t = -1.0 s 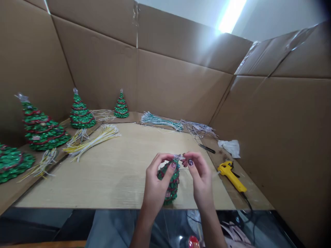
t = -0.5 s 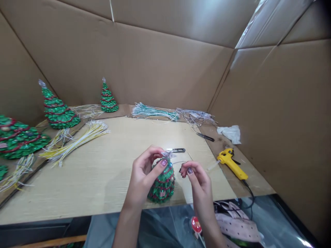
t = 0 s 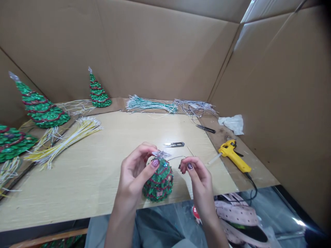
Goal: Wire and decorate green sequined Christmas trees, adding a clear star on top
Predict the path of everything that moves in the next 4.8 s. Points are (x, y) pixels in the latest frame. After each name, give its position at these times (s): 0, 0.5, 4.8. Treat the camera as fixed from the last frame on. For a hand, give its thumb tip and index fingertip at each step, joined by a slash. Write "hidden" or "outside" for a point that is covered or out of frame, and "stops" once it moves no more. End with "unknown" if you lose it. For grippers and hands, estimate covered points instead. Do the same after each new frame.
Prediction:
green sequined tree with clear star: (158, 180) (160, 179) (124, 198)
left hand: (158, 159)/(158, 156) (153, 155)/(156, 151) (152, 148)/(169, 128)
right hand: (188, 163)/(183, 164) (185, 161)/(180, 162) (164, 147)/(156, 154)

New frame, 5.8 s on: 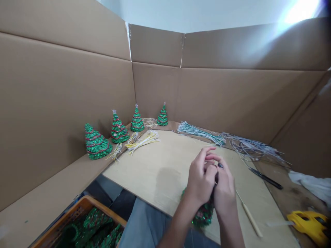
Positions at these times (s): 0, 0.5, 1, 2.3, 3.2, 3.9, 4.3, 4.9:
green sequined tree with clear star: (203, 209) (192, 195) (192, 192) (204, 198) (187, 172) (205, 195) (210, 198) (209, 198)
left hand: (213, 165)/(218, 149) (218, 169)/(235, 159) (217, 169)/(236, 160) (209, 155)/(218, 146) (212, 157)/(220, 141) (206, 156)/(206, 143) (217, 176)/(213, 165) (219, 176)/(217, 169)
right hand: (214, 163)/(205, 160) (217, 168)/(213, 169) (219, 169)/(212, 171) (213, 152)/(202, 153) (211, 161)/(208, 149) (222, 154)/(206, 153) (214, 165)/(211, 168) (211, 164)/(216, 174)

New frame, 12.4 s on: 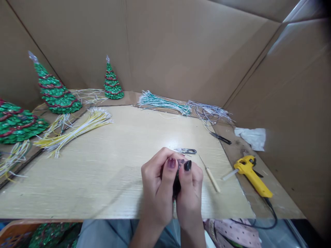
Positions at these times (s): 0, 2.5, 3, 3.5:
green sequined tree with clear star: (176, 185) hidden hidden (179, 178)

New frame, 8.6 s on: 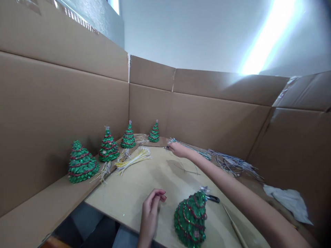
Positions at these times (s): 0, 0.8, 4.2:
thin green and white wire: (192, 161) (183, 162) outside
left hand: (162, 192)/(165, 195) (158, 192)/(162, 191) outside
right hand: (164, 151)/(164, 148) (172, 140)/(170, 142) outside

